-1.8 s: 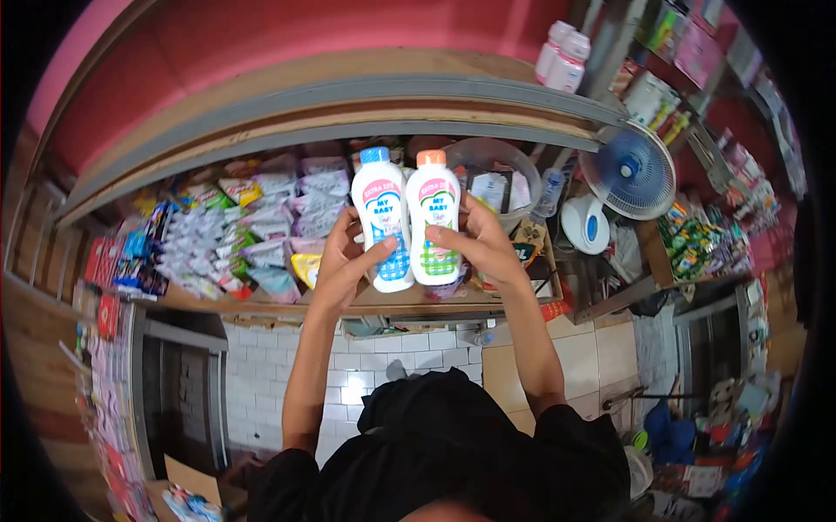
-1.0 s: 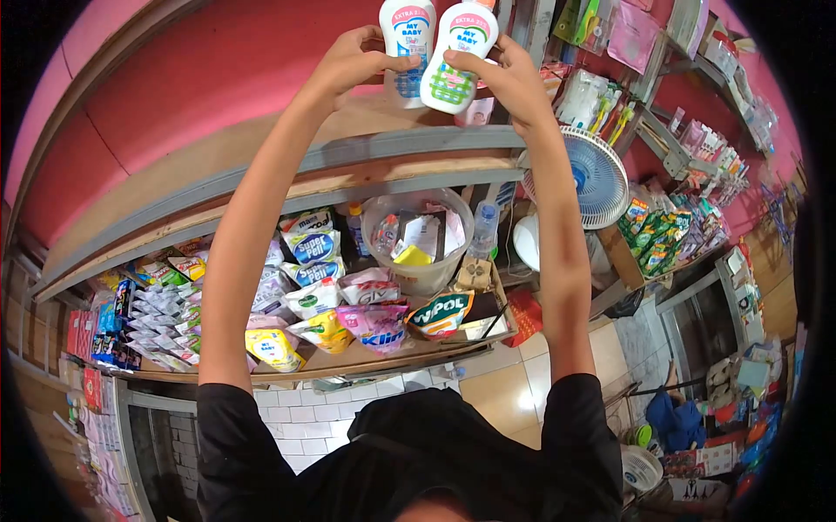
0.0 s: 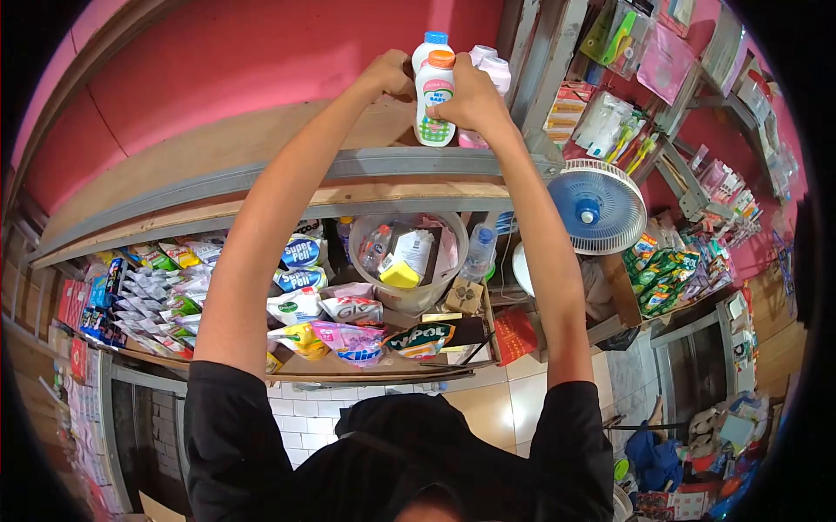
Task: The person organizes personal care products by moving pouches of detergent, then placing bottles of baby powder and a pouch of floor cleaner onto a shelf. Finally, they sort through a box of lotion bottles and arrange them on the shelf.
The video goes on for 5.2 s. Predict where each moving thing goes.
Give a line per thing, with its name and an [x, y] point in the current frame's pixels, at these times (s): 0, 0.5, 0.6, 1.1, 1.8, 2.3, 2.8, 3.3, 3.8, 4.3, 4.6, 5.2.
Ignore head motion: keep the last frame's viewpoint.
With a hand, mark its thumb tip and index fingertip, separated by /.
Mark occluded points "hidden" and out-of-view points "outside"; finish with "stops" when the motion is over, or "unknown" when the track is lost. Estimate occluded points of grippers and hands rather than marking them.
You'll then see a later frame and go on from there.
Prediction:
left hand: [415, 94]/[415, 81] [414, 103]/[420, 79] [414, 104]/[420, 80] [416, 103]/[421, 79] [377, 80]/[375, 52] [286, 396]/[289, 395] [303, 489]/[314, 497] [299, 514]/[316, 518] outside outside outside outside
right hand: [429, 113]/[451, 71] [430, 116]/[453, 76] [430, 117]/[454, 78] [439, 112]/[448, 59] [428, 116]/[450, 71] [271, 401]/[269, 393] [325, 409]/[330, 409] [278, 438]/[279, 431] [220, 483]/[218, 477] outside outside outside

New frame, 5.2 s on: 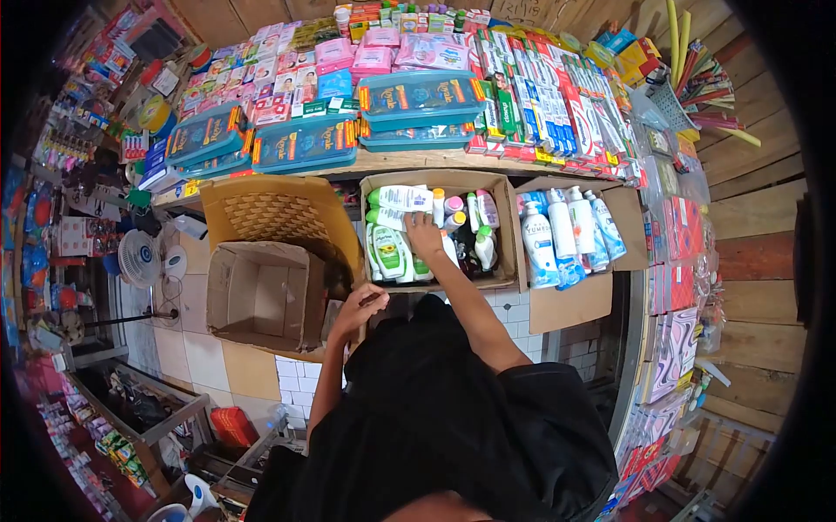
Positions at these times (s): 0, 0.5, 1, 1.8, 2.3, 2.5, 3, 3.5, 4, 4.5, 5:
baby powder bottle with orange cap and orange label: [448, 248] [438, 242] [449, 252] [401, 268] [396, 272] [393, 273] [404, 270] [415, 288] [449, 322] [485, 406] [466, 461]
small baby powder bottle with pink cap: [455, 206] [455, 206] [455, 206] [455, 206] [453, 206] [458, 203] [457, 243] [446, 293] [476, 344] [500, 437] [462, 494]
left hand: [386, 297]/[385, 296] [395, 292]/[394, 291] [413, 278]/[411, 267] [410, 271]/[407, 254] [404, 274]/[401, 256] [399, 274]/[396, 258] [407, 277]/[411, 265] [416, 294]/[421, 283] [452, 335]/[459, 323] [488, 427]/[494, 417] [464, 484]/[477, 473]
right hand: [414, 229]/[412, 213] [434, 250]/[440, 229] [449, 251]/[455, 226] [472, 226]/[474, 220] [448, 213]/[454, 195] [452, 206]/[460, 192] [470, 228]/[469, 226] [452, 284]/[450, 276] [479, 349]/[489, 329] [504, 446]/[515, 429] [464, 504]/[476, 495]

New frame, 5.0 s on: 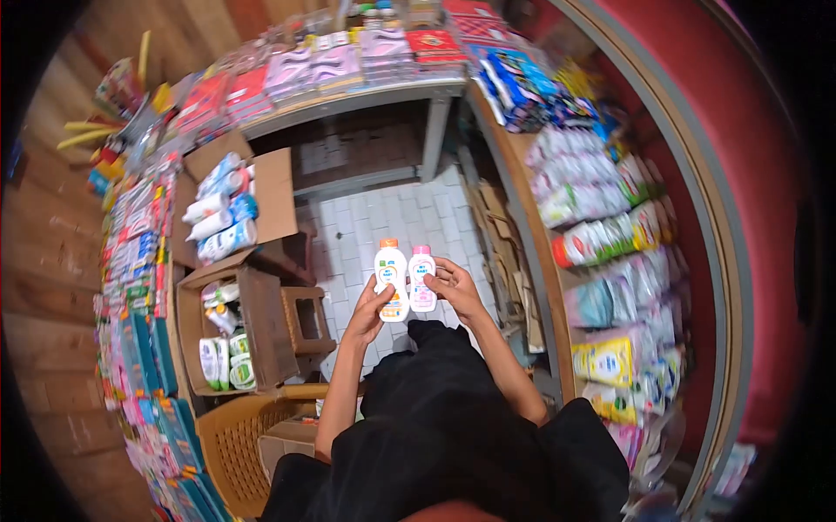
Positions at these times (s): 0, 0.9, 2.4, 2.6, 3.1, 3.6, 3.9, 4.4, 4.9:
baby powder bottle with orange cap and orange label: [391, 281] [606, 390] hidden [749, 445] [751, 439] [751, 430] [751, 435] stops
small baby powder bottle with pink cap: [422, 279] [599, 398] hidden [741, 457] [738, 449] stops
left hand: [391, 286]/[392, 268] [594, 390]/[594, 367] [749, 449]/[760, 432] [744, 436]/[753, 424] [741, 429]/[747, 421] [743, 417]/[748, 419] [744, 419]/[749, 418] [746, 417]/[756, 409] [734, 461]/[744, 452]
right hand: [426, 277]/[425, 260] [608, 404]/[613, 386] unknown

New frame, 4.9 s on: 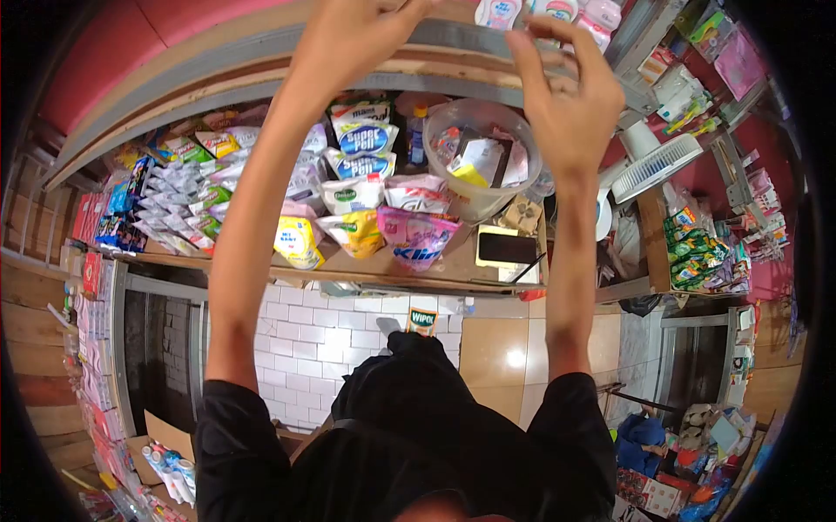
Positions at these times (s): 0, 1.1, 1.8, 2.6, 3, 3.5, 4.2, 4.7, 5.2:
green and orange Wipol floor cleaner pouch: [421, 322] [421, 322] [421, 322] [420, 330] [421, 349] [440, 377] [501, 265] [492, 238] [479, 235]
left hand: [434, 15]/outside [421, 392]/[420, 396] [436, 368]/[436, 369] [424, 345]/[412, 344] [433, 367]/[418, 368] [464, 409]/[435, 409] [499, 306]/[470, 285] [496, 274]/[470, 262] [472, 264]/[460, 258]
right hand: [517, 38]/[534, 20] [439, 342]/[442, 342] [431, 336]/[434, 335] [423, 324]/[424, 322] [426, 341]/[423, 335] [444, 366]/[434, 357] [538, 231]/[519, 224] [513, 200]/[502, 203] [494, 208]/[491, 212]

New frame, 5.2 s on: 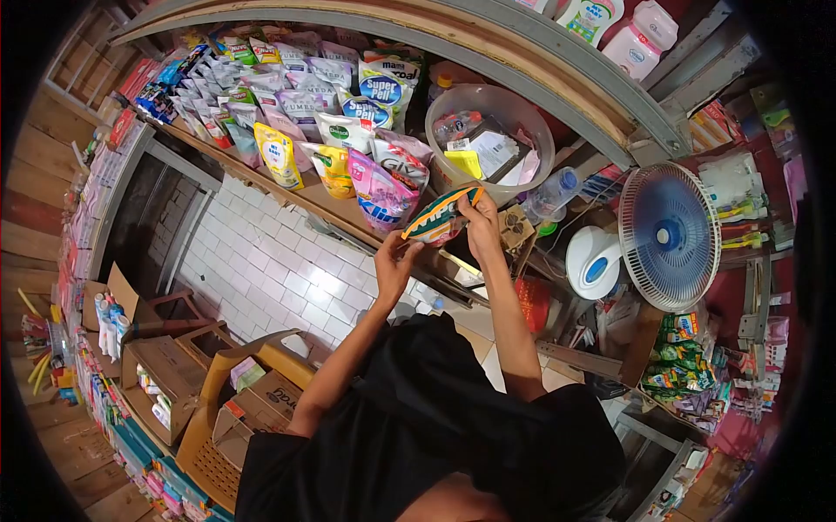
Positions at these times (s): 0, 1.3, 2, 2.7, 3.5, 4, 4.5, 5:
green and orange Wipol floor cleaner pouch: [441, 218] [430, 213] [424, 225] hidden hidden hidden hidden hidden
small baby powder bottle with yellow cap: hidden hidden hidden [155, 392] [155, 392] [155, 392] [155, 392] [136, 395]
left hand: [422, 243]/[414, 233] [409, 250]/[402, 242] [309, 364]/[311, 368] [289, 373]/[305, 376] [228, 351]/[236, 344] [149, 389]/[158, 378] [133, 393]/[138, 389] [133, 389]/[138, 397]
right hand: [461, 194]/[457, 197] [451, 195]/[449, 191] [358, 279]/[360, 288] [258, 273]/[265, 272] [153, 333]/[156, 332] [135, 385]/[134, 387] [148, 381]/[149, 386] [126, 399]/[129, 399]

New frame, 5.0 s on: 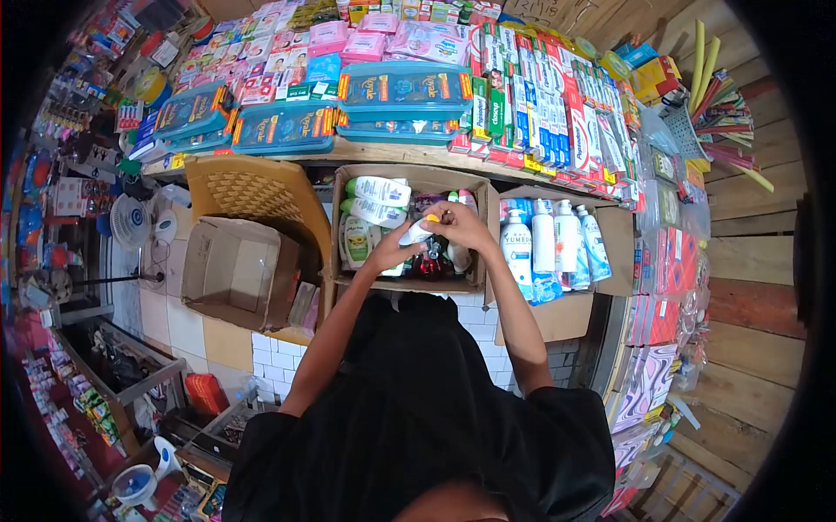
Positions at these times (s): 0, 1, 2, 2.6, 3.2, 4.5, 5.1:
small baby powder bottle with yellow cap: [419, 231] [375, 248] [405, 285] [411, 375] [385, 481] outside outside
small baby powder bottle with yellow cap: hidden [419, 229] [430, 294] [425, 392] [382, 495] outside outside
left hand: [424, 247]/[421, 223] [386, 249]/[393, 240] [403, 284]/[416, 279] [411, 381]/[426, 367] [385, 491]/[400, 484] outside unknown
right hand: [424, 226]/[428, 218] [421, 239]/[423, 219] [431, 290]/[429, 284] [422, 400]/[432, 385] [379, 506]/[393, 497] outside unknown

